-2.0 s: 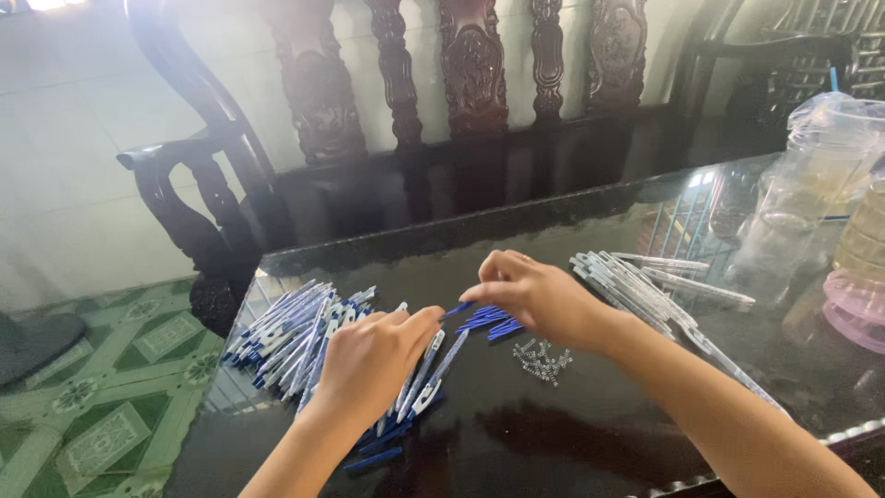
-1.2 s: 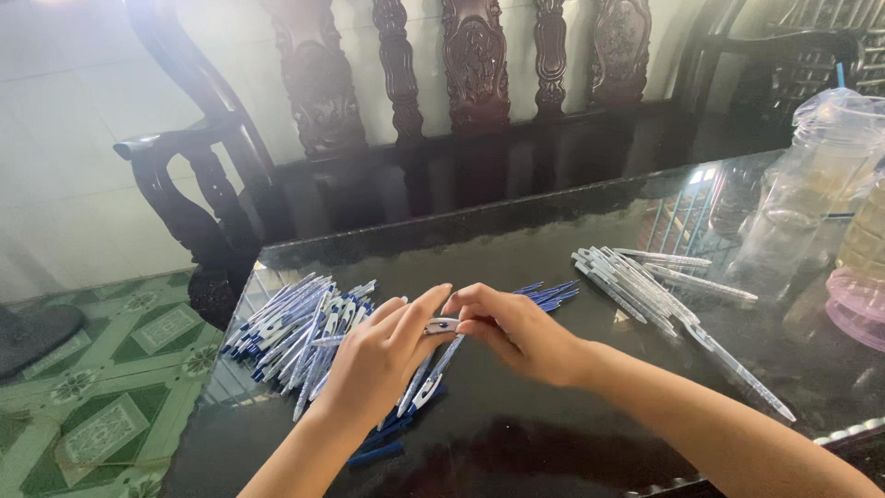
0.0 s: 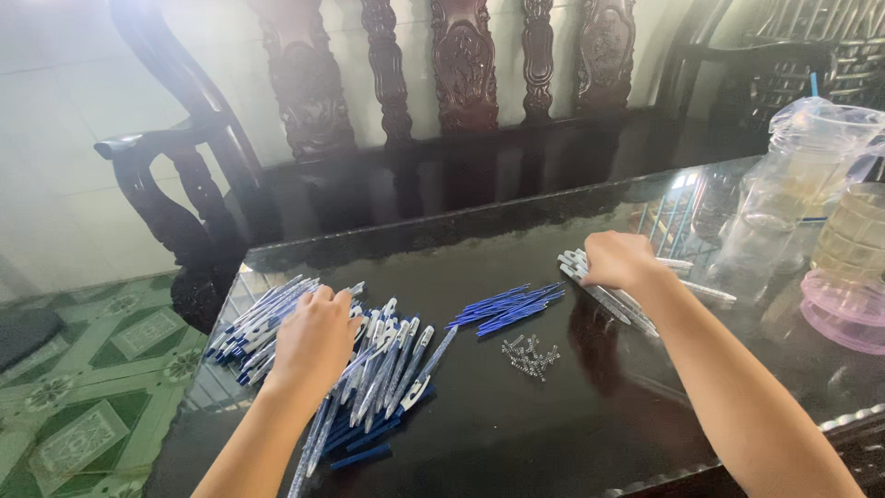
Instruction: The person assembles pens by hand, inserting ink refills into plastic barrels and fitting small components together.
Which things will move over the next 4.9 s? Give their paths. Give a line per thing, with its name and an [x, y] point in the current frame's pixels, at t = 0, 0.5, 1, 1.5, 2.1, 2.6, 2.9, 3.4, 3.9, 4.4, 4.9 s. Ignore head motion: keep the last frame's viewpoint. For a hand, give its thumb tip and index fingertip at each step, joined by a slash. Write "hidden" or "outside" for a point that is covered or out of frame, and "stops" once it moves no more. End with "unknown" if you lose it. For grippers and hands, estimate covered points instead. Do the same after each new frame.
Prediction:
clear pen barrel with white clip: hidden hidden [455, 384] [441, 396] [440, 335] [443, 329] stops
left hand: [358, 327]/[342, 319] [388, 308]/[380, 297] [476, 347]/[455, 381] [475, 363]/[435, 394] [449, 339]/[427, 343] [449, 334]/[424, 344] [450, 335]/[431, 338] [448, 329]/[426, 342] [451, 335]/[421, 354] [451, 338]/[422, 354] [455, 339]/[432, 341]
right hand: [584, 284]/[597, 279] [569, 266]/[580, 264] [477, 323]/[470, 331] [519, 347]/[520, 347] [475, 301]/[462, 311] [481, 296]/[463, 305] [475, 300]/[464, 308] [478, 289]/[455, 275] [516, 315]/[512, 321] [511, 310]/[506, 314] [504, 245]/[501, 248]

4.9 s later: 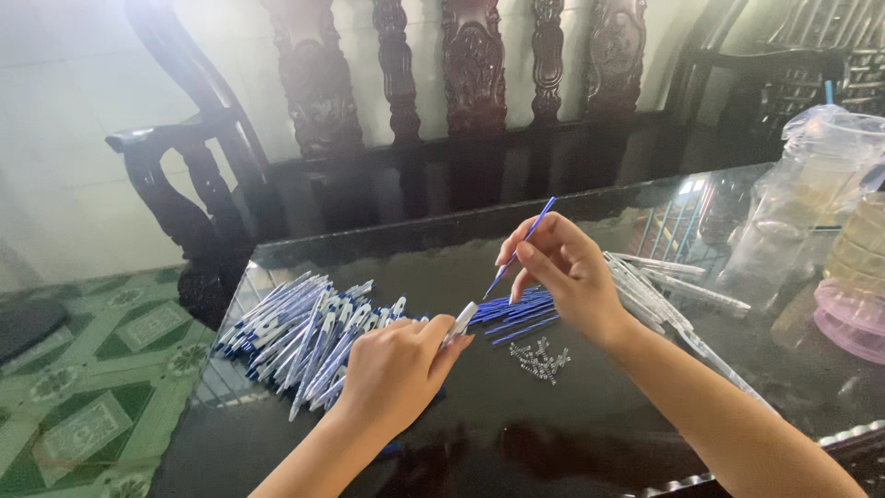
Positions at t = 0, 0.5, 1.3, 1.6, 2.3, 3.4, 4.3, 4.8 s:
clear pen barrel with white clip: [455, 329] [439, 337] [393, 332] [376, 330] hidden hidden hidden hidden
blue ink refill: [519, 249] [492, 280] [412, 266] [427, 275] [452, 293] hidden hidden hidden
dark blue pen plunger: hidden hidden hidden [399, 478] [499, 262] hidden hidden hidden
left hand: [465, 341]/[442, 342] [461, 339]/[472, 311] [403, 285]/[418, 293] [416, 295]/[426, 298] [432, 317]/[440, 301] [435, 336]/[471, 302] [335, 337]/[345, 285] [445, 318]/[433, 301]
right hand: [519, 247]/[515, 250] [482, 290]/[481, 289] [377, 461]/[377, 460] [433, 474]/[398, 470] [500, 267]/[496, 264] [460, 316]/[483, 348] [622, 284]/[639, 278] [522, 265]/[514, 269]

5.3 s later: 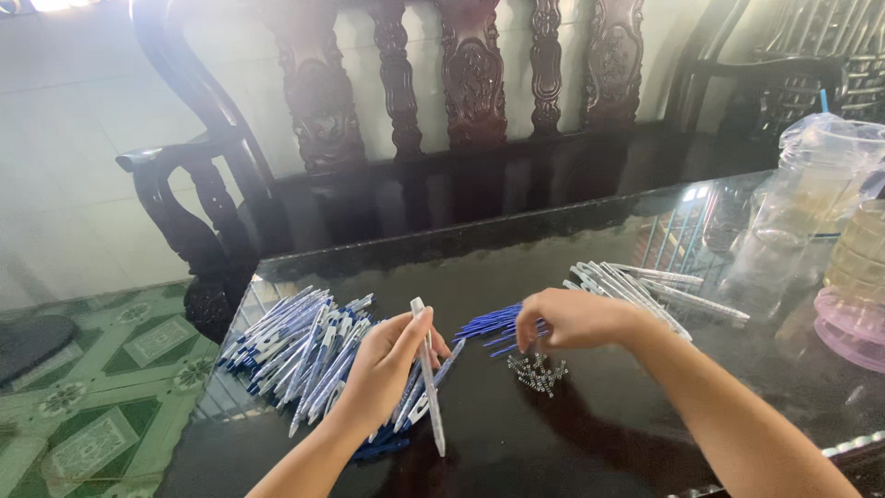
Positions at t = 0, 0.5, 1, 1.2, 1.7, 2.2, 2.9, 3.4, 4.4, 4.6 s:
clear pen barrel with white clip: [429, 378] [449, 401] [455, 409] [455, 413] [437, 411] [451, 356] [457, 348] [458, 360] [443, 356] [429, 399]
small metal spring: hidden hidden [527, 345] [518, 353] [481, 322] hidden hidden hidden hidden hidden
blue ink refill: hidden hidden hidden hidden hidden hidden [508, 347] [485, 270] [484, 298] [480, 294]
left hand: [429, 312]/[448, 357] [467, 349]/[464, 391] [476, 363]/[469, 399] [478, 368]/[468, 407] [477, 366]/[479, 377] [469, 362]/[463, 343] [467, 356]/[466, 340] [477, 365]/[471, 354] [466, 351]/[476, 328] [466, 345]/[479, 320]
right hand: [542, 347]/[527, 354] [536, 366]/[536, 360] [532, 346]/[527, 355] [534, 352]/[524, 355] [490, 320]/[483, 327] [481, 332]/[475, 338] [523, 351]/[516, 348] [508, 297]/[478, 284] [479, 307]/[470, 311] [476, 305]/[465, 316]

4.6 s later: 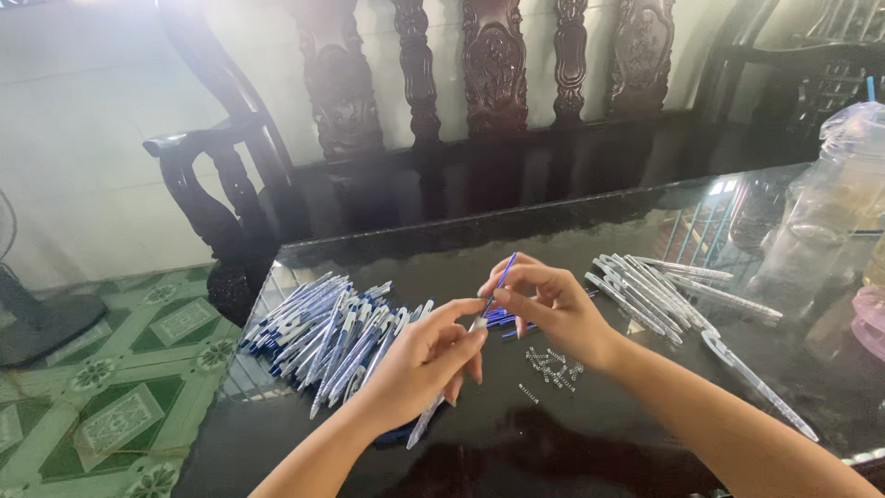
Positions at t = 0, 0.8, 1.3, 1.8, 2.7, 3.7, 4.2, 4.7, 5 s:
clear pen barrel with white clip: [445, 387] [422, 331] [432, 332] [435, 332] [441, 337] hidden hidden hidden hidden
blue ink refill: [499, 284] [469, 266] [481, 283] [474, 296] hidden hidden hidden hidden hidden
dark blue pen plunger: hidden [429, 445] [549, 242] [516, 265] [485, 322] hidden hidden hidden hidden
clear pen barrel with white clip: hidden hidden hidden hidden hidden hidden hidden [488, 382] [410, 390]
left hand: [483, 335]/[497, 310] [452, 306]/[466, 299] [458, 320]/[467, 309] [457, 322]/[467, 307] [469, 350]/[468, 295] [364, 331]/[371, 296] [406, 311]/[398, 294] [482, 323]/[448, 361] [456, 311]/[441, 358]
right hand: [495, 294]/[483, 306] [471, 439]/[447, 443] [543, 246]/[553, 237] [519, 265]/[508, 259] [481, 341]/[488, 326] [580, 269]/[591, 270] [604, 292]/[604, 293] [474, 365]/[474, 364] [516, 394]/[526, 386]

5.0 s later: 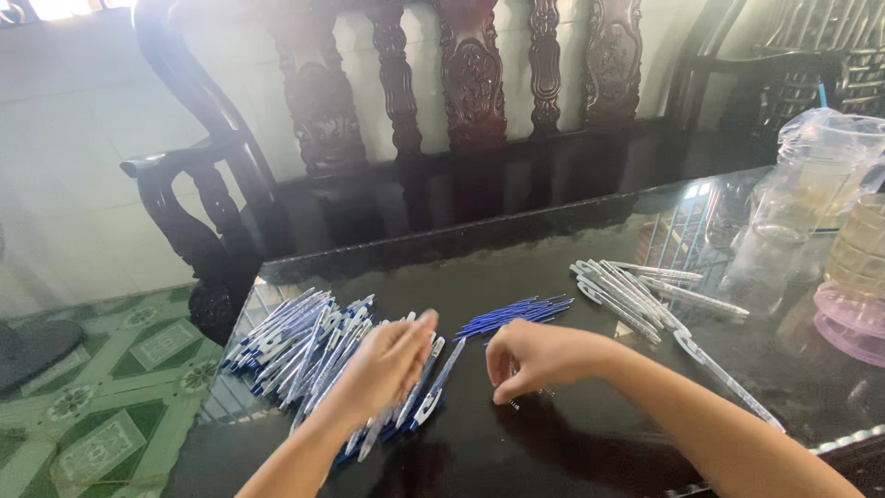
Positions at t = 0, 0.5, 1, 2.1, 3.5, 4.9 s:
clear pen barrel with white clip: [390, 401] [434, 419] [433, 420] [445, 402] [442, 408] [366, 349]
small metal spring: [512, 403] [510, 410] [518, 420] [473, 346] hidden hidden
blue ink refill: hidden hidden hidden hidden [505, 293] [401, 274]
left hand: [434, 321]/[421, 368] [482, 384]/[430, 398] [486, 387]/[432, 402] [484, 373]/[452, 397] [486, 378]/[451, 401] [400, 303]/[411, 297]
right hand: [496, 400]/[505, 392] [500, 386]/[499, 389] [516, 421]/[513, 395] [477, 352]/[481, 352] [523, 257]/[508, 255] [419, 428]/[406, 418]

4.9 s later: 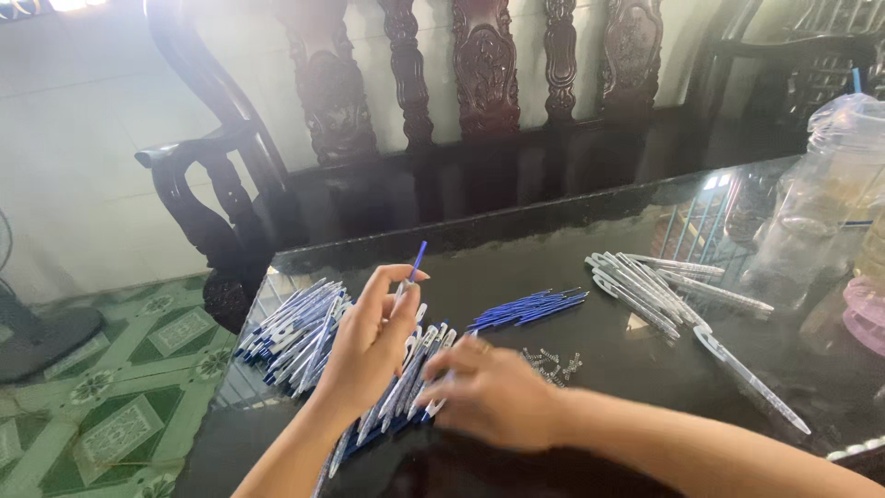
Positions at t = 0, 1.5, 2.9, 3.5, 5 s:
clear pen barrel with white clip: [380, 339] [430, 333] [431, 326] [403, 345] hidden
blue ink refill: [416, 264] [467, 294] hidden hidden hidden
left hand: [415, 293]/[426, 287] [456, 325]/[458, 313] [453, 327]/[454, 294] [441, 336]/[483, 311] [450, 314]/[473, 323]
right hand: [433, 419]/[420, 408] [490, 323]/[478, 324] [503, 299]/[477, 291] [475, 333]/[504, 357] [482, 389]/[476, 380]

